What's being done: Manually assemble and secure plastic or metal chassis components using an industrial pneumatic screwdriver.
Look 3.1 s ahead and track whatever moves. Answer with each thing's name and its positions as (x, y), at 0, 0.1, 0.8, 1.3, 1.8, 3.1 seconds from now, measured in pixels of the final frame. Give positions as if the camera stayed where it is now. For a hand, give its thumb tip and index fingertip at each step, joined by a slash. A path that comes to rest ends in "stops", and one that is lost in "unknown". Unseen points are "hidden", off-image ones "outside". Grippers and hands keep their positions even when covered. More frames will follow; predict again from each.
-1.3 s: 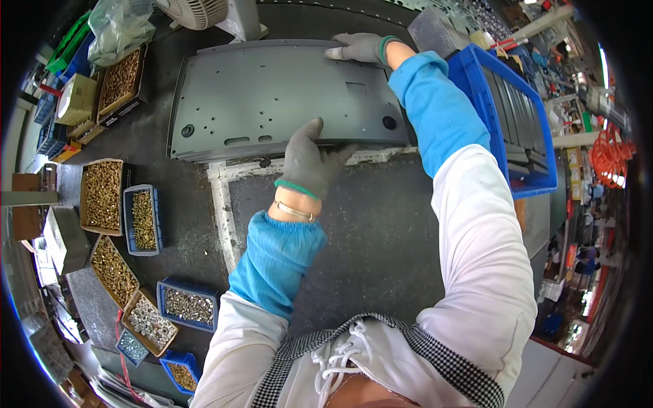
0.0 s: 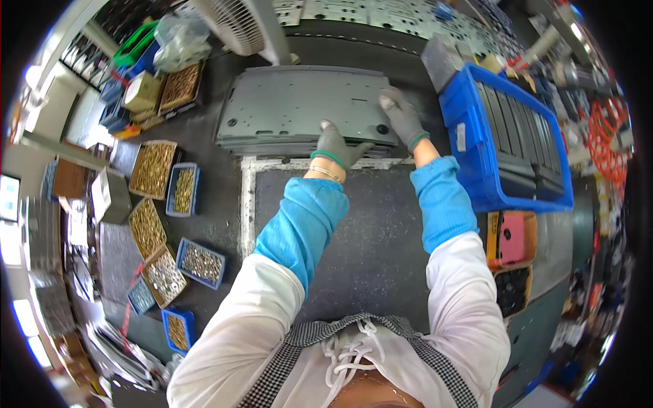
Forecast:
gray metal chassis panel: (304, 102) (304, 104) (306, 106) (306, 106) (306, 106) (305, 131)
left hand: (353, 118)/(347, 126) (363, 121)/(347, 124) (330, 128)/(347, 143) (305, 251)/(322, 247) (316, 150)/(328, 152) (317, 155)/(297, 160)
right hand: (381, 101)/(380, 95) (384, 102)/(387, 93) (389, 101)/(399, 90) (408, 206)/(412, 193) (379, 119)/(379, 108) (339, 97)/(342, 95)

